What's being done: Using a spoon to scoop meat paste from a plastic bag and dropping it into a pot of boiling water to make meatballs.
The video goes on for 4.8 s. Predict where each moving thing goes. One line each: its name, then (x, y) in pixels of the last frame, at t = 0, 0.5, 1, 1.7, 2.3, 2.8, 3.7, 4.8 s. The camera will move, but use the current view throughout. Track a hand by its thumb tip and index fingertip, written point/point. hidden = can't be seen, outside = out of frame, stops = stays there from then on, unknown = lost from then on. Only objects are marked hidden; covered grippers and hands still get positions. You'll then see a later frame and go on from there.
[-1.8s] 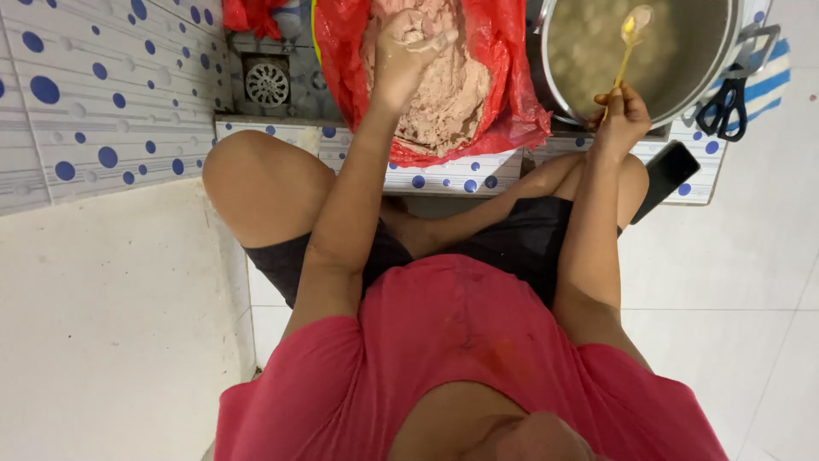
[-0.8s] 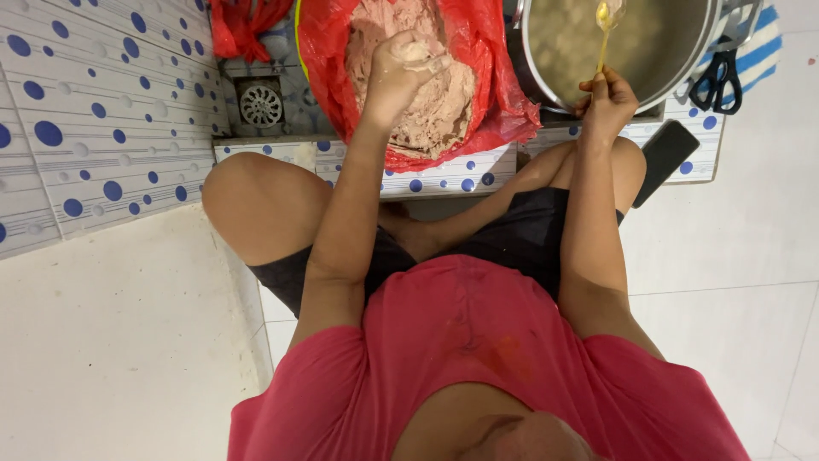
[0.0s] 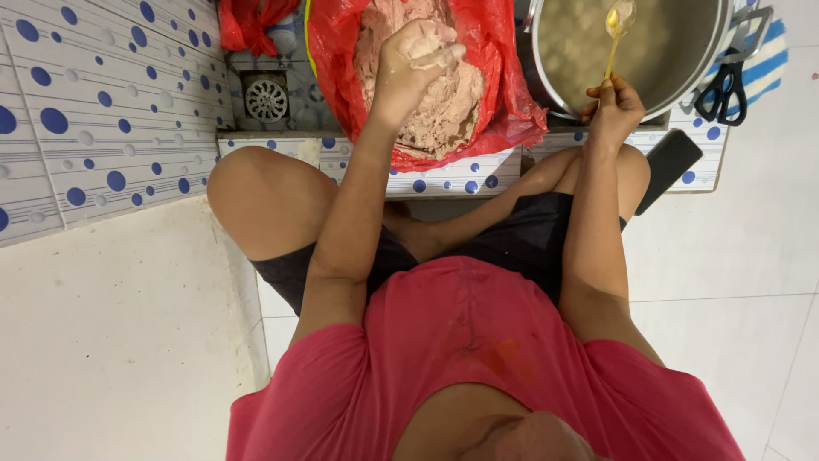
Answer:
gold spoon: (614, 47) (614, 47) (614, 46) (614, 46) (614, 48) (598, 44) (462, 69) (613, 45)
pale pink meatball: (424, 46) (415, 46) (422, 47) (419, 47) (417, 48) (429, 48) (436, 55) (597, 30)
left hand: (463, 51)/(451, 38) (455, 58)/(438, 50) (467, 58)/(451, 35) (426, 28)/(441, 49) (452, 64)/(427, 37) (466, 51)/(457, 41) (457, 79)/(457, 63) (427, 79)/(431, 76)
right hand: (609, 81)/(605, 73) (608, 81)/(605, 71) (609, 81)/(605, 71) (609, 81)/(604, 72) (611, 80)/(608, 72) (603, 80)/(600, 69) (500, 114)/(488, 87) (620, 64)/(614, 57)

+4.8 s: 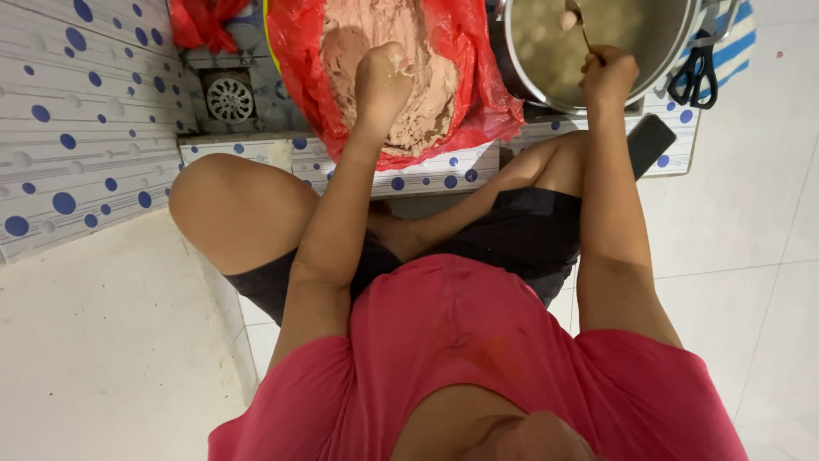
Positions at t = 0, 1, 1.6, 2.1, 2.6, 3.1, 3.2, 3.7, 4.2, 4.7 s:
gold spoon: (585, 35) (460, 127) (484, 137) (516, 82) (565, 61) stops
left hand: (397, 79)/(401, 77) (447, 94)/(447, 101) (401, 71)/(378, 43) (373, 51)/(373, 30) (423, 86)/(407, 71) (410, 68)/(415, 81) (426, 79)/(420, 72) (419, 80)/(400, 64) (434, 89)/(417, 75) (418, 87)/(385, 55)
right hand: (592, 55)/(587, 47) (479, 133)/(467, 138) (511, 158)/(501, 156) (529, 107)/(524, 99) (563, 94)/(558, 86) stops

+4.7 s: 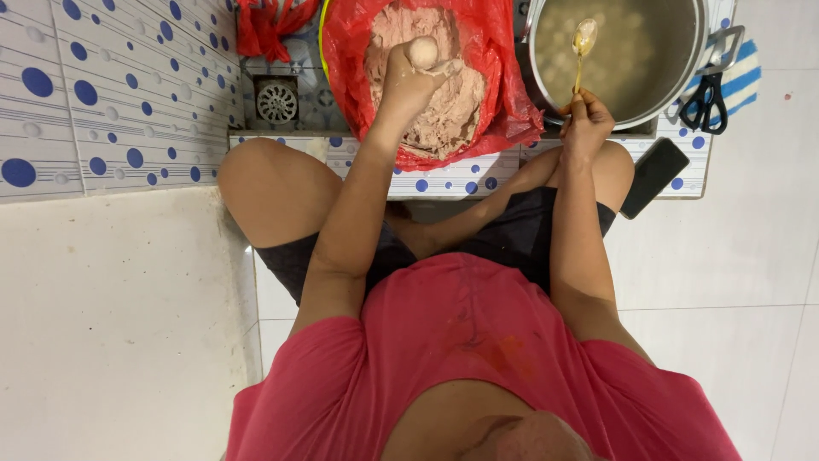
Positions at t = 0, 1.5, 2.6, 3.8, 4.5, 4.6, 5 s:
gold spoon: (580, 65) (540, 52) (468, 92) (599, 58) (573, 69) stops
pale pink meatball: (422, 53) (436, 64) (443, 80) hidden hidden hidden hidden
left hand: (451, 69)/(423, 42) (473, 72)/(462, 49) (449, 100)/(448, 88) (454, 87)/(442, 75) (442, 140)/(444, 92) (422, 137)/(445, 97) (427, 123)/(442, 110)
right hand: (579, 93)/(575, 88) (558, 87)/(554, 75) (494, 118)/(480, 109) (608, 78)/(601, 67) (580, 95)/(577, 87) stops

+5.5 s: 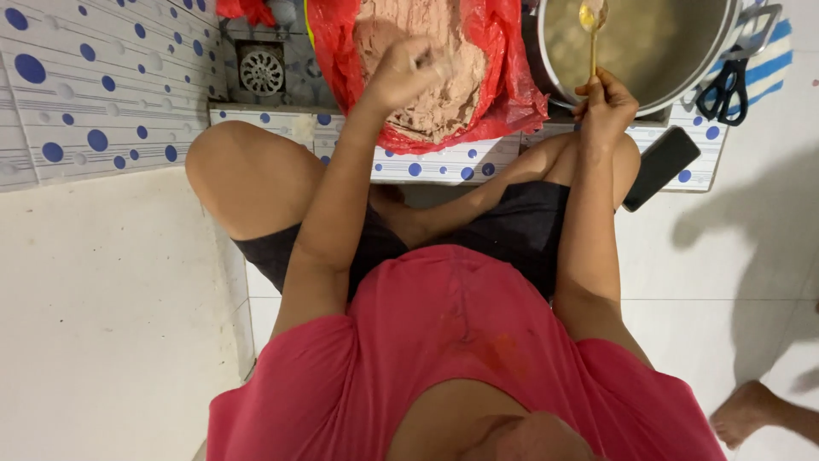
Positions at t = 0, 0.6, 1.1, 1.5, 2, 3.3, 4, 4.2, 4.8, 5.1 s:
gold spoon: (594, 46) (597, 43) (599, 42) (601, 45) (598, 45) (596, 44) (598, 45) (598, 42) (481, 45) (462, 61)
left hand: (450, 63)/(438, 73) (430, 19)/(416, 14) (464, 40)/(416, 3) (453, 28)/(450, 35) (466, 48)/(447, 40) (469, 42)/(457, 27) (445, 24)/(427, 32) (473, 47)/(461, 25) (472, 59)/(460, 43) (454, 64)/(455, 49)
right hand: (595, 76)/(592, 67) (597, 74)/(595, 64) (598, 74)/(596, 64) (600, 76)/(596, 65) (599, 75)/(596, 65) (596, 74)/(593, 65) (597, 75)/(594, 64) (599, 73)/(596, 63) (514, 89)/(503, 63) (493, 101)/(482, 78)

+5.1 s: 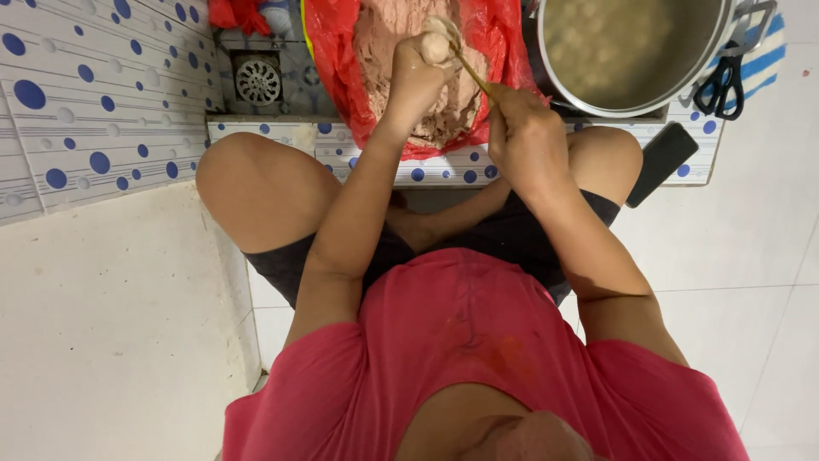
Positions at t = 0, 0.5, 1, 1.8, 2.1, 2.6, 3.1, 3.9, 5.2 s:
gold spoon: (468, 67) (508, 73) (638, 37) (479, 115) (499, 109) (518, 84) (612, 59) (612, 47) (608, 43)
pale pink meatball: (435, 47) (486, 48) (631, 15) hidden hidden hidden hidden hidden hidden
left hand: (456, 67)/(456, 53) (435, 71)/(447, 66) (443, 68)/(430, 72) (461, 78)/(464, 47) (485, 86)/(486, 70) (404, 30)/(401, 30) (452, 52)/(383, 13) (453, 57)/(428, 36) (436, 18)/(431, 53)
right hand: (501, 105)/(490, 83) (534, 108)/(524, 98) (645, 58)/(631, 54) (499, 125)/(487, 126) (508, 113)/(498, 111) (541, 108)/(530, 100) (615, 90)/(609, 82) (611, 79)/(610, 70) (608, 75)/(605, 64)

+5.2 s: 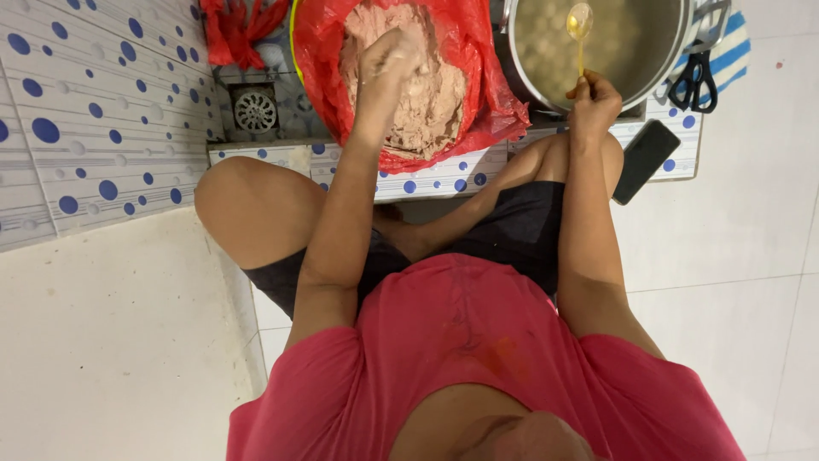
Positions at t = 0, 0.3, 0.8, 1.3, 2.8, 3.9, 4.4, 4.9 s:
gold spoon: (581, 49) (580, 49) (580, 50) (579, 50) (579, 39) (469, 48) (435, 55) (441, 86)
pale pink meatball: hidden (399, 54) (398, 54) (397, 55) (402, 54) (406, 59) (400, 57) (412, 68)
left hand: (410, 34)/(409, 66) (439, 62)/(422, 46) (404, 32)/(404, 28) (440, 63)/(417, 47) (443, 61)/(427, 39) (450, 71)/(429, 56) (445, 71)/(426, 59) (425, 88)/(420, 69)
right hand: (584, 78)/(580, 68) (584, 77)/(579, 69) (584, 78)/(579, 68) (584, 78)/(579, 70) (587, 75)/(578, 68) (511, 84)/(494, 63) (485, 91)/(470, 69) (470, 108)/(459, 109)

